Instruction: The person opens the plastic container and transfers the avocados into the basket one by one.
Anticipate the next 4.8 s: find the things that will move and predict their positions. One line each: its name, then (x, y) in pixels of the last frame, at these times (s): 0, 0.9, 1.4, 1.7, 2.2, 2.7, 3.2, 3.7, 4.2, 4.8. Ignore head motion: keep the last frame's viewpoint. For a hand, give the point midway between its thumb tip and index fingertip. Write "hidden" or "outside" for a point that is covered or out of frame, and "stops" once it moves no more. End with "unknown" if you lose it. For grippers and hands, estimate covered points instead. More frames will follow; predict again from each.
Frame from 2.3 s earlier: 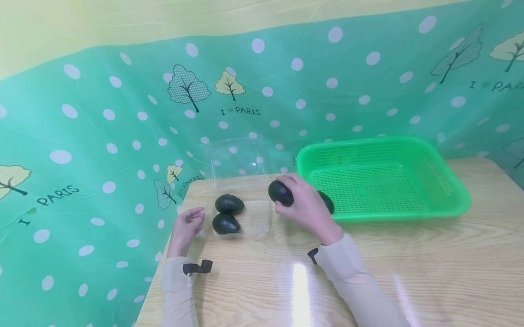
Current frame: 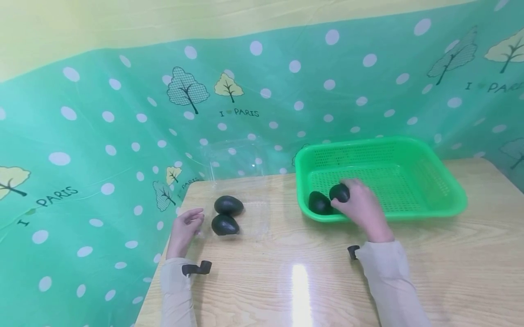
dark green avocado: (341, 193) (338, 199) (338, 199) (339, 200) (347, 206) stops
right hand: (336, 192) (336, 196) (337, 196) (337, 196) (331, 184) (302, 181) (275, 188) (251, 203) (238, 210) (224, 218)

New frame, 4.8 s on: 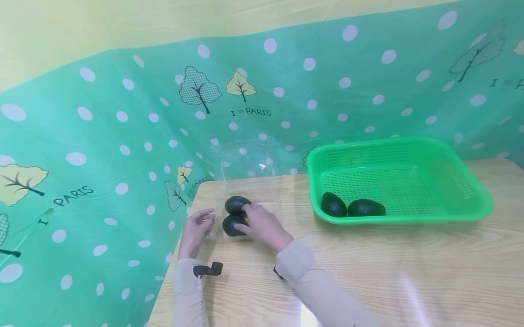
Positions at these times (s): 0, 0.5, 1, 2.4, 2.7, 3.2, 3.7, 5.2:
dark green avocado: (234, 226) (233, 225) (231, 226) (237, 218) (239, 213) (255, 204) (272, 192) (310, 181)
right hand: (235, 218) (231, 222) (229, 221) (233, 216) (235, 215) (250, 204) (266, 193) (308, 180)

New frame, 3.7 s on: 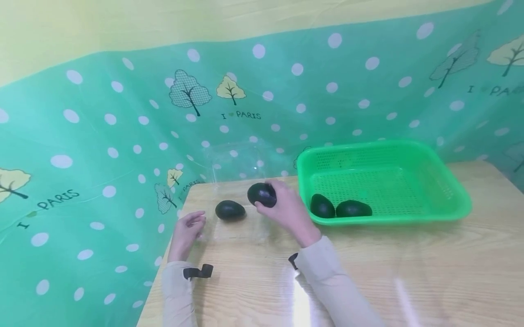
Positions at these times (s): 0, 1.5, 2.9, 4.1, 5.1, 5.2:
dark green avocado: (262, 194) (301, 182) (322, 185) stops
right hand: (257, 195) (297, 182) (321, 182) (323, 181) (319, 180) (317, 180)

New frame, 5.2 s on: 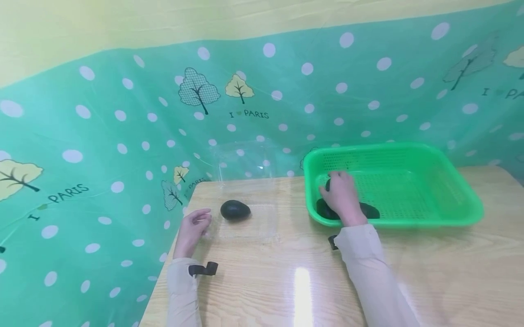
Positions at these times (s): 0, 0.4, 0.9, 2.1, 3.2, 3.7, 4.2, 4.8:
dark green avocado: (235, 210) (235, 210) (235, 210) (235, 210) (231, 213) (228, 217) (225, 219) (229, 211)
right hand: (324, 181) (304, 179) (279, 183) (236, 205) (228, 214) (224, 216) (221, 222) (225, 212)

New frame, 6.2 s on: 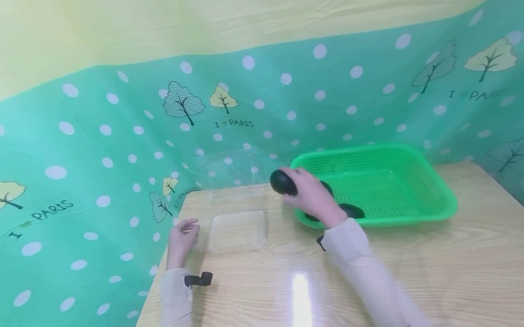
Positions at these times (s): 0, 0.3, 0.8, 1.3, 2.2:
dark green avocado: (283, 183) (306, 178) (335, 178) (352, 185) (356, 192)
left hand: (192, 225) (192, 223) (194, 223) (194, 222) (205, 218)
right hand: (279, 183) (301, 177) (333, 176) (351, 183) (356, 190)

